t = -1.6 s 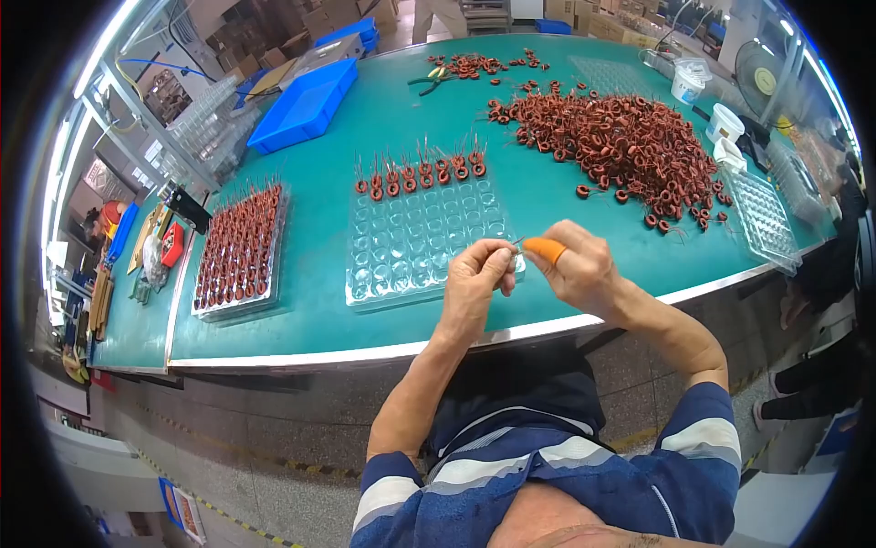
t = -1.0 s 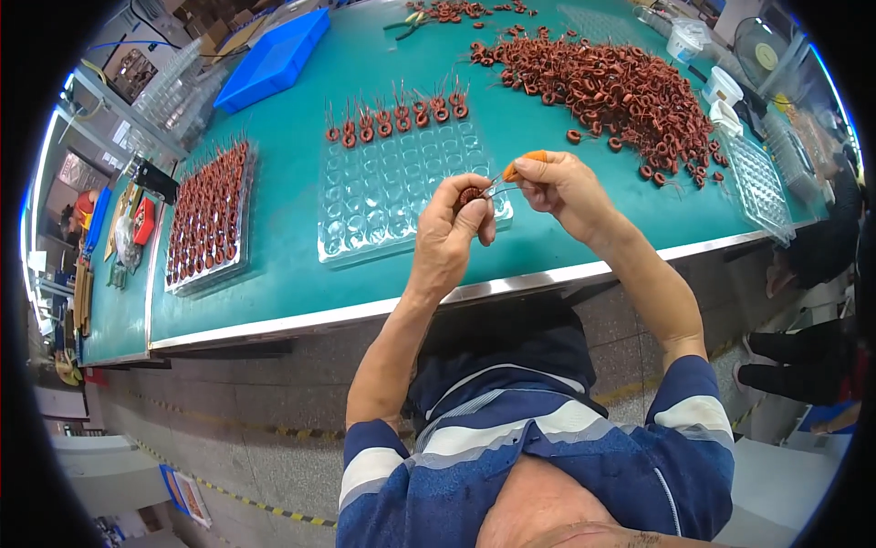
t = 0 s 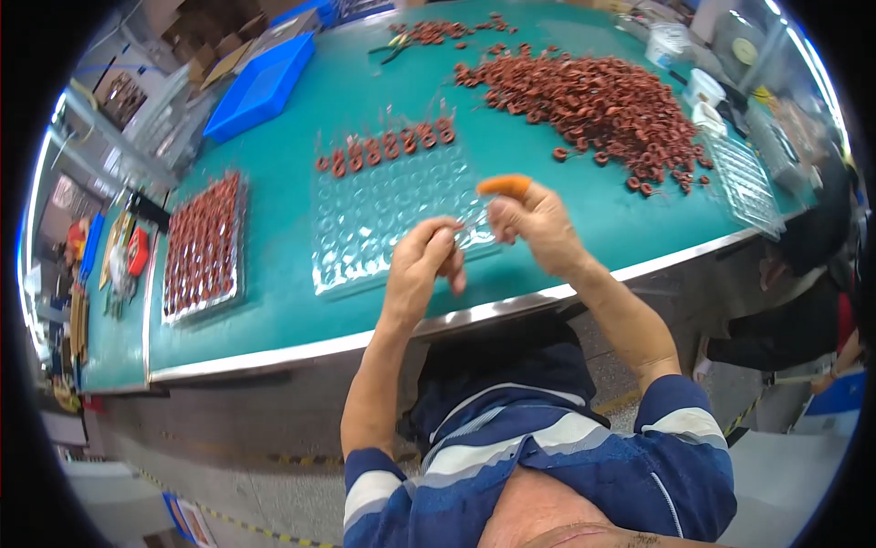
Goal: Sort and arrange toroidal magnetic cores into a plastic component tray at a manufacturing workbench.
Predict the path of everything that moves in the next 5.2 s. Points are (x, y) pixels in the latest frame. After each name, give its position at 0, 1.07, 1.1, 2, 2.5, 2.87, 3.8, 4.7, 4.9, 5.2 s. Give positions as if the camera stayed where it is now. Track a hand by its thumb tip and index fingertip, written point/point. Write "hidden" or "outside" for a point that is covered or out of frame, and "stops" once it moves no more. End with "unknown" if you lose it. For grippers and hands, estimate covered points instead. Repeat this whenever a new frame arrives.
copper-wound toroidal core: (449, 236) (447, 245) (442, 243) (416, 269) (407, 251) (376, 272) hidden (425, 281) (412, 276) (333, 235)
left hand: (444, 229)/(460, 230) (448, 237)/(462, 236) (437, 240)/(451, 239) (426, 275)/(421, 255) (366, 250)/(384, 231) (337, 264)/(352, 245) (382, 248)/(382, 232) (427, 274)/(439, 269) (414, 270)/(426, 263) (338, 228)/(340, 223)
right hand: (493, 199)/(482, 200) (480, 213)/(476, 206) (484, 207)/(480, 202) (448, 250)/(449, 255) (439, 242)/(440, 252) (405, 270)/(403, 272) (420, 265)/(416, 265) (442, 270)/(445, 253) (462, 250)/(466, 231) (524, 175)/(528, 160)

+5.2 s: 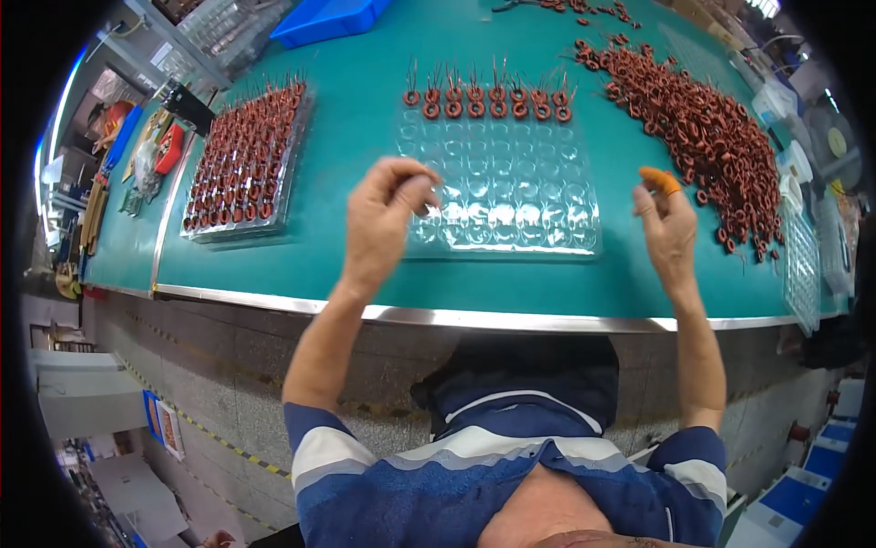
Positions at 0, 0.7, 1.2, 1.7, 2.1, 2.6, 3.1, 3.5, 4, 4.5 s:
copper-wound toroidal core: (418, 185) (404, 115) (407, 115) (409, 113) stops
copper-wound toroidal core: hidden hidden (612, 82) (654, 76) (603, 117) (609, 156) (573, 151) (547, 149) (518, 147) (535, 189)
left hand: (426, 178)/(428, 173) (397, 106)/(393, 106) (400, 106)/(396, 105) (435, 85)/(436, 76) (600, 125)/(597, 107) (609, 163)/(619, 173) (566, 167)/(575, 184) (547, 143)/(557, 157) (523, 174)/(515, 154) (547, 213)/(533, 194)
right hand: (638, 189)/(643, 173) (649, 123)/(653, 107) (614, 83)/(616, 83) (669, 73)/(664, 74) (625, 110)/(619, 106) (629, 132)/(616, 131) (592, 147)/(587, 137) (587, 116)/(572, 123) (559, 139)/(535, 153) (581, 178)/(571, 181)

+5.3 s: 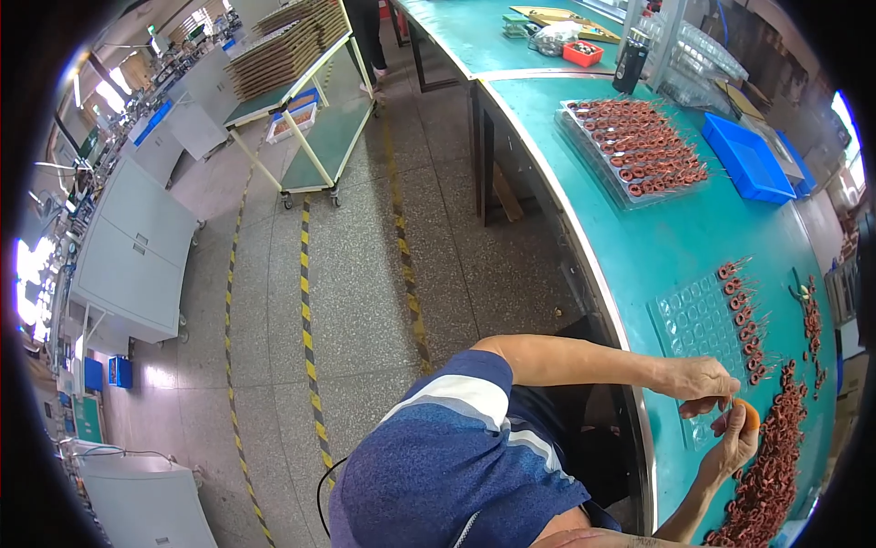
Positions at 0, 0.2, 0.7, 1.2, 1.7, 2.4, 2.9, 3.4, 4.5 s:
copper-wound toroidal core: (724, 399) (724, 399) (731, 401) (744, 414) (745, 398) (745, 373) (740, 365) (763, 339) (727, 271)
left hand: (732, 396)/(721, 405) (721, 413)/(725, 402) (728, 415)/(726, 409) (732, 425)/(738, 410) (708, 458)/(723, 439) (745, 382)/(750, 383) (740, 368)/(744, 373) (699, 368)/(711, 355) (684, 395)/(699, 388)
right hand: (744, 408)/(741, 400) (740, 408)/(733, 402) (737, 421)/(740, 412) (747, 426)/(733, 426) (738, 444)/(726, 443) (754, 394)/(738, 397) (754, 395)/(767, 386) (772, 347)/(771, 342) (767, 427)/(771, 422)

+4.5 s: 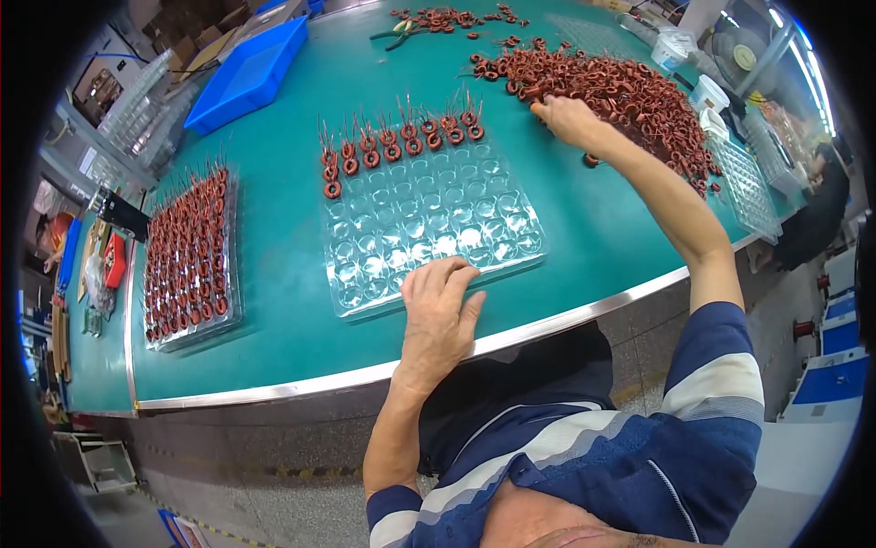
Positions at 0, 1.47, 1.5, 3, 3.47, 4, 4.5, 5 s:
copper-wound toroidal core: (539, 108) (458, 225) (458, 222) (477, 240) (470, 251) (457, 218) (484, 246) (467, 254)
left hand: (477, 295)/(473, 273) (469, 221)/(462, 202) (469, 221)/(464, 205) (488, 232)/(488, 223) (485, 243)/(491, 230) (474, 214)/(469, 201) (495, 266)/(498, 230) (462, 266)/(469, 239)
right hand: (546, 118)/(541, 110) (493, 223)/(495, 214) (494, 223)/(496, 213) (515, 187)/(504, 190) (526, 208)/(518, 208) (527, 203)/(505, 208) (512, 218)/(503, 237) (487, 234)/(481, 244)

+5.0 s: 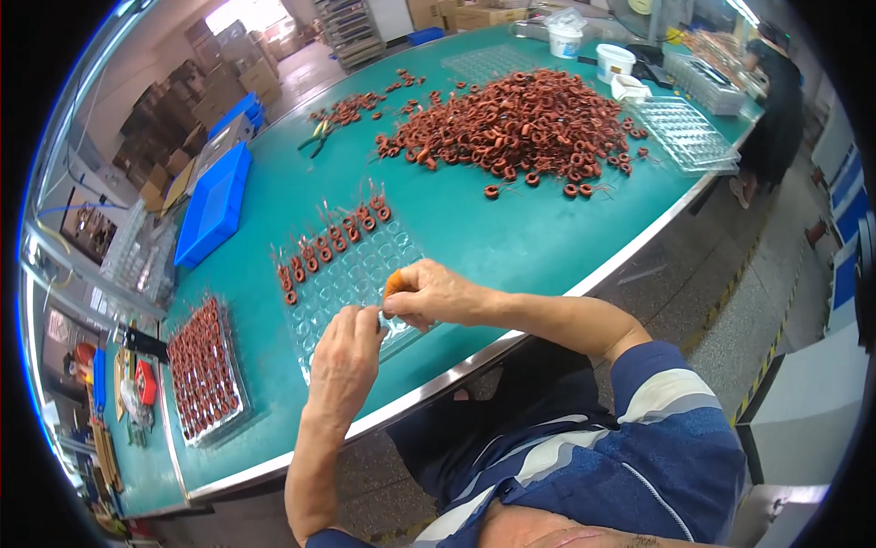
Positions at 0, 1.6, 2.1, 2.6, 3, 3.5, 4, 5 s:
copper-wound toroidal core: (378, 325) (361, 331) (353, 339) (359, 345) (363, 331) (372, 328) (382, 324) (354, 347)
left hand: (380, 334)/(374, 313) (387, 316)/(375, 303) (378, 326)/(371, 310) (382, 331)/(369, 317) (347, 332)/(363, 315) (360, 326)/(371, 317) (377, 316)/(391, 308) (378, 335)/(370, 321)
right hand: (385, 305)/(390, 313) (373, 321)/(375, 303) (393, 327)/(386, 311) (372, 315)/(378, 304) (379, 333)/(369, 306) (377, 328)/(369, 315) (395, 309)/(387, 291) (383, 324)/(367, 303)

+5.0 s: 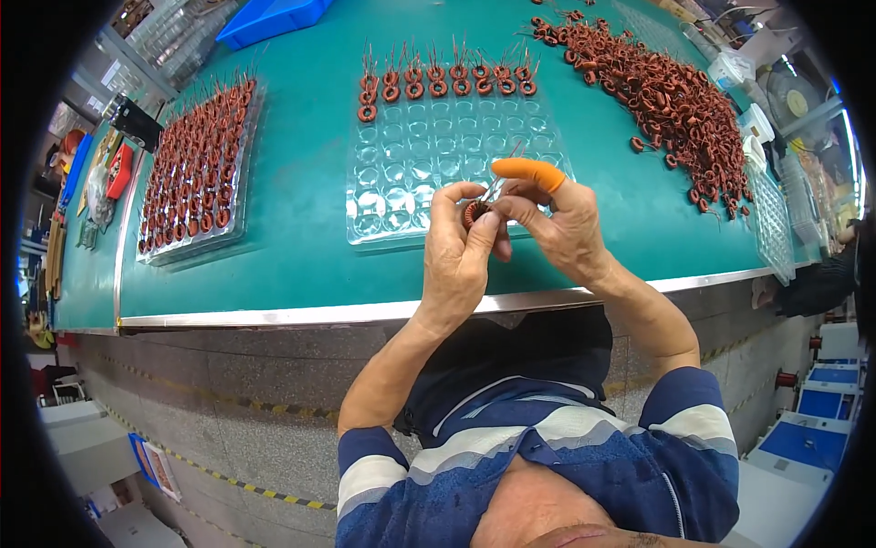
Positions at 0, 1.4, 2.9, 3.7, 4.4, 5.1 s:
copper-wound toroidal core: (476, 215) (463, 234) (404, 94) stops
copper-wound toroidal core: (637, 144) (637, 144) hidden hidden (528, 128) (551, 146)
left hand: (492, 214)/(483, 192) (472, 232)/(461, 212) (471, 232)/(466, 205) (485, 191)/(480, 149) (515, 114)/(532, 134) (554, 132)/(563, 142)
right hand: (504, 204)/(499, 170) (490, 211)/(480, 204) (628, 142)/(624, 129) (649, 155)/(650, 145) (548, 172)/(549, 126) (578, 129)/(581, 127)

